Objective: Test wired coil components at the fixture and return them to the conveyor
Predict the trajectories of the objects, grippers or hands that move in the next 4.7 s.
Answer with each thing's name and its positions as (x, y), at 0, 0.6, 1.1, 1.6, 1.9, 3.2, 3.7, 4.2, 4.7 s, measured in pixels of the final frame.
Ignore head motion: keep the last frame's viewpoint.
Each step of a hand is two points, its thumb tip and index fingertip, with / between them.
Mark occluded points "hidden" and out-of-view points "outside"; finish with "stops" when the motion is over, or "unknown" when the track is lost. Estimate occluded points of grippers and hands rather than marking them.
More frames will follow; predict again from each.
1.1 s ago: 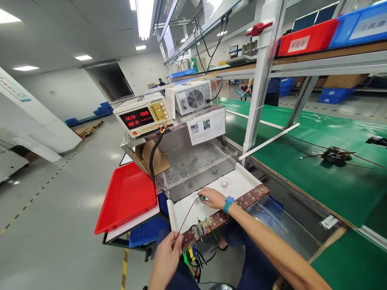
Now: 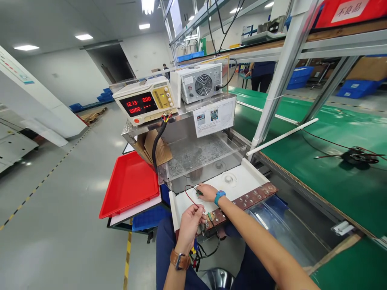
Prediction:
small coil with red and black wires: hidden hidden hidden hidden hidden hidden outside outside (208, 192)
right hand: (199, 196)/(198, 193) (199, 196)/(199, 193) (199, 197)/(199, 193) (199, 197)/(197, 193) (199, 197)/(197, 193) (372, 171)/(378, 159) outside outside/(380, 229) (208, 196)/(203, 189)

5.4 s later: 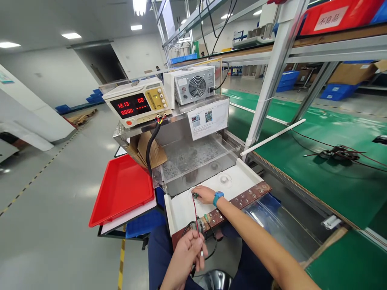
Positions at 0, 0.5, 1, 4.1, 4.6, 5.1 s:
small coil with red and black wires: hidden hidden hidden hidden outside (372, 263)
left hand: (204, 235)/(204, 241) (203, 206)/(201, 207) (207, 208)/(204, 207) unknown
right hand: (199, 197)/(191, 194) (196, 197)/(195, 196) (197, 197)/(194, 194) outside outside (336, 263)/(317, 240)

